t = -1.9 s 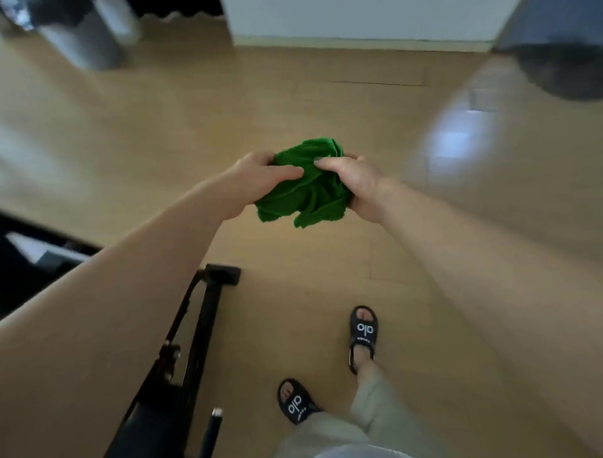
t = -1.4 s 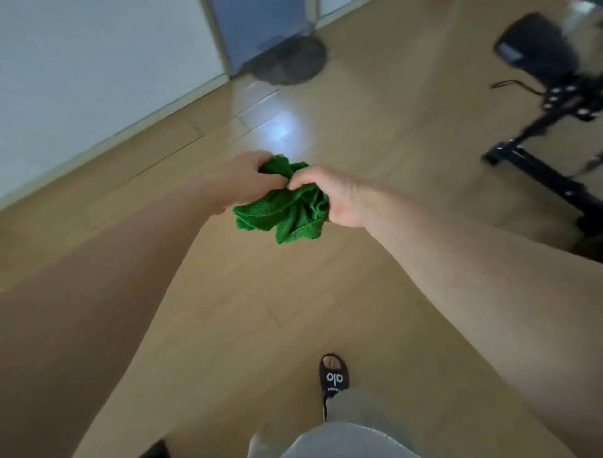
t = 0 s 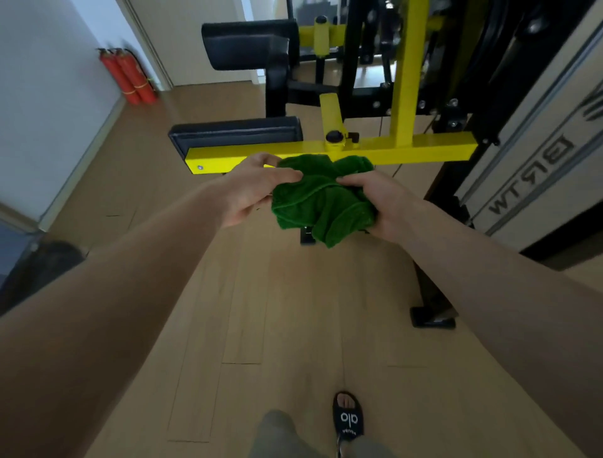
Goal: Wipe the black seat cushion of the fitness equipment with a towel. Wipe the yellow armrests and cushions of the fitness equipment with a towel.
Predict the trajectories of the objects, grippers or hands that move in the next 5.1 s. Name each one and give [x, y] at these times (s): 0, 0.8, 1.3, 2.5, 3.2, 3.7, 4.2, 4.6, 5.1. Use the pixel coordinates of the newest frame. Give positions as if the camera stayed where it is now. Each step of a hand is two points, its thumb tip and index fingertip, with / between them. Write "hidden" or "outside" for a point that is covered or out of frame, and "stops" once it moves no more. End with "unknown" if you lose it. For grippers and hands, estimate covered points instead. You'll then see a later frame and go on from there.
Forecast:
green towel: [322, 198] [247, 123] [225, 132] [258, 149] [271, 139] [293, 137] [235, 155] [217, 159] [231, 66]
left hand: [299, 167]/[287, 160] [217, 99]/[222, 95] [189, 108]/[201, 121] [182, 110]/[197, 117] [187, 109]/[198, 122] [188, 109]/[199, 119] [186, 94]/[196, 106] [197, 59]/[206, 67] [204, 16]/[213, 16]
right hand: [334, 180]/[327, 179] [244, 108]/[253, 117] [223, 115]/[231, 123] [232, 137]/[258, 146] [251, 130]/[263, 142] [272, 133]/[280, 143] [214, 147]/[234, 160] [206, 150]/[216, 162] [241, 56]/[235, 58]

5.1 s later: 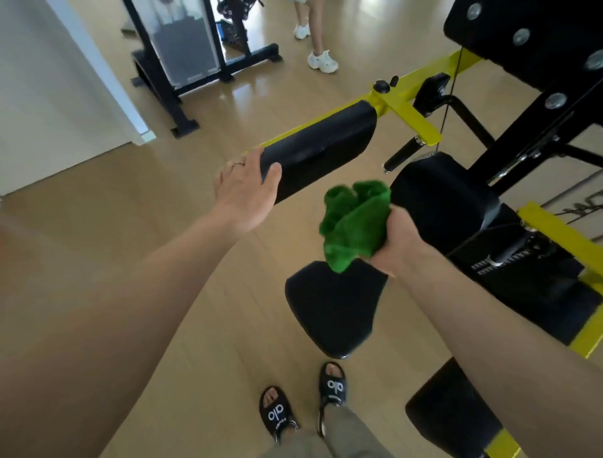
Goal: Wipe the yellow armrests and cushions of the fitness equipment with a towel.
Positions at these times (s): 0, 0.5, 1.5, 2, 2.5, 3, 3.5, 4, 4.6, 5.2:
green towel: [355, 225] [352, 102] [315, 130] [355, 109] [329, 117] [345, 165] [288, 184] [280, 150] [424, 162] [454, 171]
left hand: [272, 164]/[262, 150] [298, 122]/[295, 133] [295, 131]/[299, 134] [292, 135]/[300, 133] [292, 131]/[298, 130] [288, 134]/[297, 133] [291, 134]/[298, 133] [295, 139]/[299, 139] [421, 122]/[429, 120] [454, 133]/[449, 160]
right hand: [375, 205]/[349, 207] [354, 101]/[348, 107] [307, 139]/[329, 133] [360, 109]/[378, 105] [333, 118]/[340, 113] [351, 150]/[329, 159] [298, 171]/[307, 176] [273, 158]/[292, 145] [429, 153]/[438, 156] [467, 167]/[470, 172]

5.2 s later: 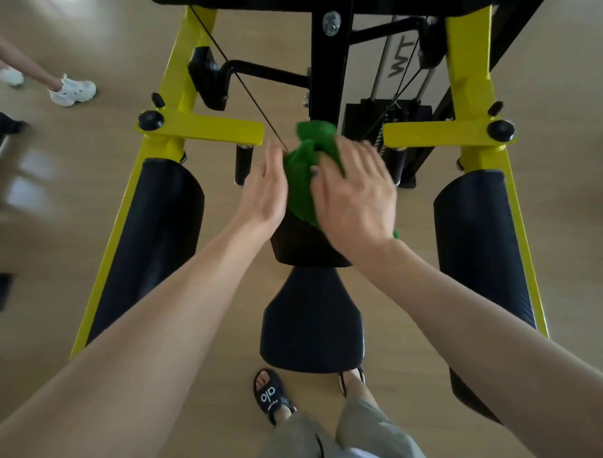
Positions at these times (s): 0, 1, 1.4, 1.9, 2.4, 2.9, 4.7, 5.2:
green towel: [311, 172] [361, 238] [354, 248] [320, 234] [329, 236] [367, 209] hidden [354, 196]
left hand: [276, 137]/[293, 155] [283, 160]/[289, 179] stops
right hand: [320, 164]/[324, 158] [383, 251]/[374, 233] [371, 261]/[368, 252] [261, 250]/[289, 222] [345, 257]/[347, 263] [365, 225]/[382, 227] unknown

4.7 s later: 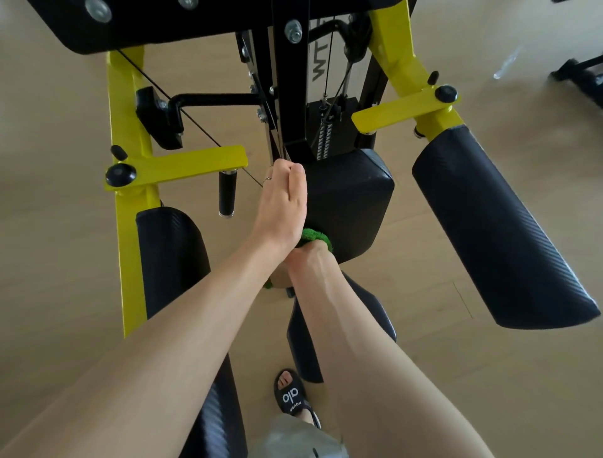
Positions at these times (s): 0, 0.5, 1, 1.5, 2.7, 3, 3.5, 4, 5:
green towel: hidden [363, 181] [374, 158] [334, 159] [376, 217] [369, 239] [289, 172] [309, 261] [367, 238]
left hand: [295, 164]/[298, 185] [296, 166]/[300, 186] [293, 168]/[303, 188] [267, 171]/[315, 176] [265, 177]/[294, 177] [265, 179]/[283, 179] [246, 165]/[296, 171] [229, 171]/[261, 172] [278, 155]/[294, 173]

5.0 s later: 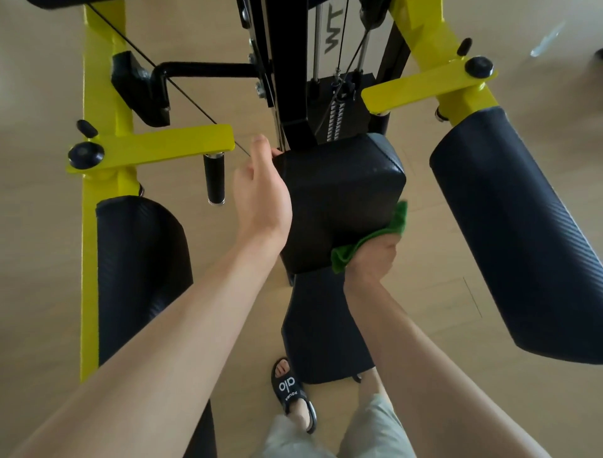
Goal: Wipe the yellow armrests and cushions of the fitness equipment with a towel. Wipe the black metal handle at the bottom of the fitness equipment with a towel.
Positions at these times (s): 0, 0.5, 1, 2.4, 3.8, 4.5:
green towel: [372, 238] [276, 263] [368, 280] outside outside outside
left hand: [264, 139]/[282, 162] [263, 134]/[269, 146] [368, 208]/[379, 168] outside outside outside
right hand: [397, 236]/[374, 230] [275, 259]/[258, 258] [395, 212]/[351, 241] outside outside outside

